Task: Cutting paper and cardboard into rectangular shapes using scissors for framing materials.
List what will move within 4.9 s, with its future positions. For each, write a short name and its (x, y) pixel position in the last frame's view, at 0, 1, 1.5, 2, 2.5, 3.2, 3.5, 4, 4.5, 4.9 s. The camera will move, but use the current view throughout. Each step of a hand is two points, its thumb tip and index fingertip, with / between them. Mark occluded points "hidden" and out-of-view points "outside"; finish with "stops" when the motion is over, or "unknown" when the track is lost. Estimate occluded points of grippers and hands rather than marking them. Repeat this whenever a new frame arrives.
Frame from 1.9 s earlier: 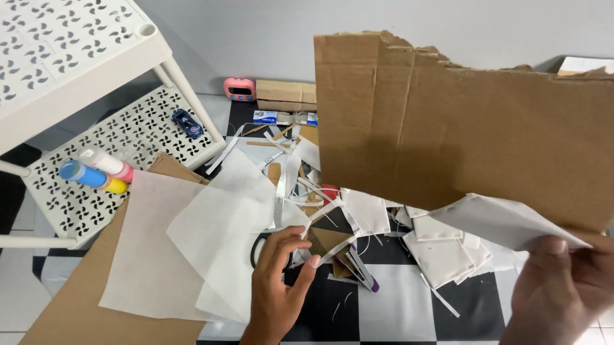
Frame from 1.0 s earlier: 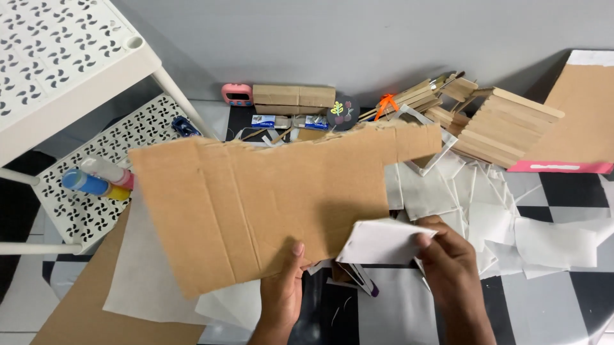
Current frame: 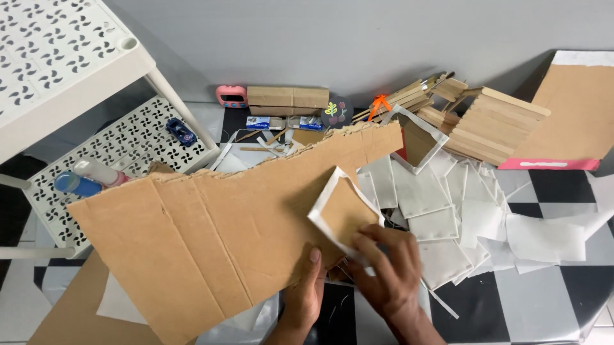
large torn brown cardboard sheet: (240, 235) (246, 182) (254, 174) (258, 174) (256, 173) (256, 172) (257, 172) (253, 173) (248, 178) (244, 181)
small cardboard panel wrapped in white paper: (345, 213) (332, 181) (329, 187) (330, 186) (328, 186) stops
left hand: (315, 251)/(322, 232) (314, 214)/(323, 208) (309, 215)/(314, 201) (309, 214)/(314, 198) (308, 214)/(309, 193) (302, 211)/(300, 189) (304, 210)/(305, 188) (303, 212)/(299, 188) (307, 212)/(307, 191) (307, 215)/(308, 193)
right hand: (352, 253)/(357, 240) (342, 207)/(350, 204) (348, 207)/(353, 183) (348, 207)/(361, 179) (347, 206)/(358, 178) (355, 203)/(359, 177) (348, 207)/(357, 174) (351, 209)/(359, 176) (349, 208)/(355, 185) (346, 209)/(354, 186)

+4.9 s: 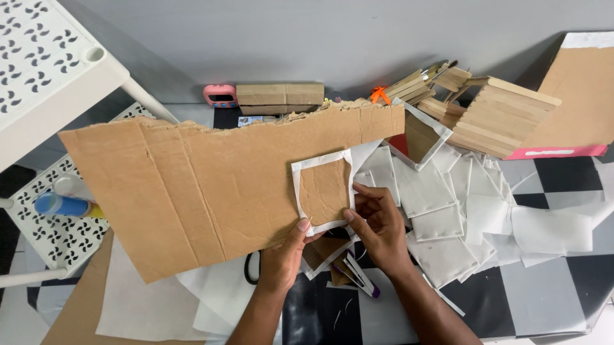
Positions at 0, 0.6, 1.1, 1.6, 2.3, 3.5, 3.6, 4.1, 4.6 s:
large torn brown cardboard sheet: (238, 190) (253, 181) (251, 180) (206, 199) (170, 225) (173, 226) (183, 215) (276, 159) (290, 162)
small cardboard panel wrapped in white paper: (323, 192) (332, 185) (347, 178) (373, 177) (368, 187) stops
black-handled scissors: (251, 264) (251, 264) (251, 264) (251, 264) hidden (302, 286) (316, 282) (381, 261) (371, 264)
left hand: (307, 222)/(307, 198) (311, 229)/(320, 242) (312, 230)/(319, 238) (286, 240)/(295, 248) (265, 266)/(275, 270) (277, 282)/(285, 282) (283, 276)/(287, 268) (347, 225)/(355, 225) (362, 232)/(359, 256)
right hand: (348, 214)/(355, 189) (357, 206)/(365, 182) (368, 202)/(379, 178) (390, 187)/(400, 171) (266, 256)/(267, 264) (310, 283)/(321, 287) (332, 294)/(302, 274) (359, 300)/(365, 266) (364, 303)/(356, 251)

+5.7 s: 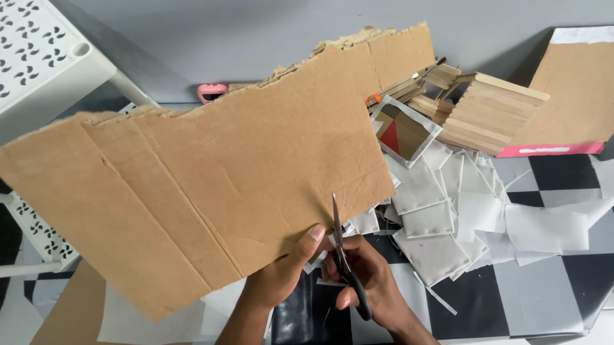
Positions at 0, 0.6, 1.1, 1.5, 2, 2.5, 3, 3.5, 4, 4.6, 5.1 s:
large torn brown cardboard sheet: (235, 174) (239, 169) (227, 171) (215, 175) (154, 205) (98, 254) (130, 251) (230, 235) (244, 185) (277, 143) (281, 157)
small cardboard panel wrapped in white paper: (352, 182) (352, 182) (352, 182) (352, 182) (352, 182) (350, 171) (401, 184) stops
black-handled scissors: (342, 256) (337, 255) (331, 251) (329, 252) (336, 223) (327, 235) (327, 235) (347, 250) (388, 256) (367, 258) (346, 244)
left hand: (317, 229)/(318, 242) (311, 229)/(323, 244) (307, 229)/(317, 243) (304, 226)/(313, 257) (251, 230)/(252, 225) (218, 267)/(205, 245) (221, 280)/(180, 259) (266, 284)/(242, 260) (294, 240)/(297, 237) (315, 198)/(307, 187) (322, 213)/(325, 234)
right hand: (343, 300)/(327, 251) (343, 305)/(324, 256) (333, 303)/(323, 259) (328, 298)/(322, 260) (334, 252)/(344, 209) (357, 199)/(379, 158) (356, 246)/(365, 214) (345, 267)/(344, 229) (385, 283)/(382, 242) (372, 309)/(349, 257) (349, 290)/(326, 241)

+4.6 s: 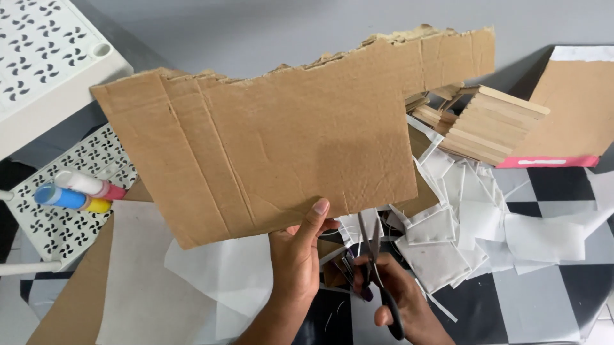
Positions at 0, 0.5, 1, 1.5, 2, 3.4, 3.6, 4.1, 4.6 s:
large torn brown cardboard sheet: (288, 149) (291, 162) (289, 167) (284, 170) (281, 170) (284, 181) (284, 183) (286, 189) (279, 192)
black-handled scissors: (373, 265) (354, 250) (348, 248) stops
left hand: (324, 204)/(316, 192) (331, 219)/(332, 240) (317, 216)/(330, 238) (314, 218)/(302, 249) (311, 216)/(301, 242) (316, 231)/(312, 254) (317, 232)/(319, 252) (319, 238)/(322, 261) (315, 239)/(320, 255)
right hand: (380, 315)/(354, 263) (358, 295)/(333, 246) (348, 297)/(333, 249) (338, 292)/(338, 252) (334, 288)/(334, 254) (336, 282)/(339, 250) (332, 282)/(338, 248) (334, 281)/(338, 242) (329, 280)/(335, 246)

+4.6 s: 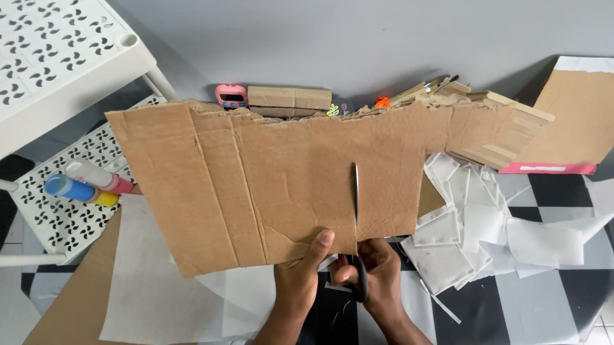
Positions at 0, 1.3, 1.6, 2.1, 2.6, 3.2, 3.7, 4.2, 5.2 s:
large torn brown cardboard sheet: (295, 186) (292, 190) (248, 180) (282, 179) (325, 124) (286, 95) (297, 104) (304, 111) (314, 115)
black-handled scissors: (357, 241) (352, 240) (358, 270) (445, 234) (431, 226) (382, 277) (368, 256) (364, 250) (368, 260)
left hand: (330, 233)/(333, 250) (323, 232)/(323, 232) (304, 226)/(305, 249) (290, 252)/(290, 233) (335, 235)/(334, 222) (298, 203)/(288, 187) (311, 211)/(307, 200) (307, 212)/(305, 200) (316, 222)/(313, 216)
right hand: (341, 274)/(344, 243) (337, 269)/(340, 248) (389, 326)/(336, 289) (419, 256)/(442, 205) (395, 240)/(408, 222) (402, 325)/(376, 283) (385, 302)/(376, 273) (374, 291)/(378, 275) (387, 325)/(391, 228)

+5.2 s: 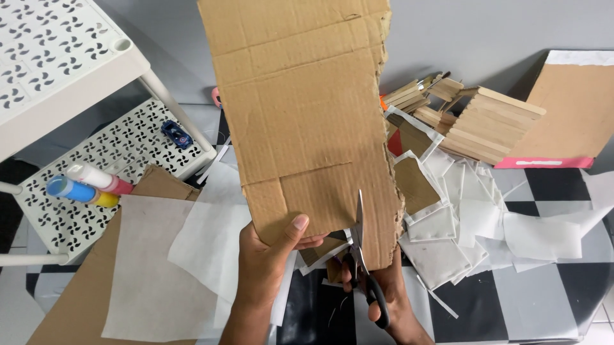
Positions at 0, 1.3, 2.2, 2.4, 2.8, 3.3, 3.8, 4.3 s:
large torn brown cardboard sheet: (302, 113) (307, 115) (316, 114) (320, 117) (322, 116) (323, 118) (329, 113) (312, 123)
left hand: (305, 217)/(304, 212) (308, 226)/(311, 233) (308, 231)/(312, 232) (312, 235)/(315, 238) (311, 235)/(316, 240) (310, 239)/(314, 244) (303, 236)/(286, 260) (296, 199)/(295, 199)
right hand: (375, 316)/(382, 223) (373, 321)/(373, 238) (377, 327)/(367, 261) (379, 327)/(364, 264) (372, 320)/(348, 260) (365, 313)/(349, 261) (368, 309)/(351, 261) (363, 317)/(347, 268)

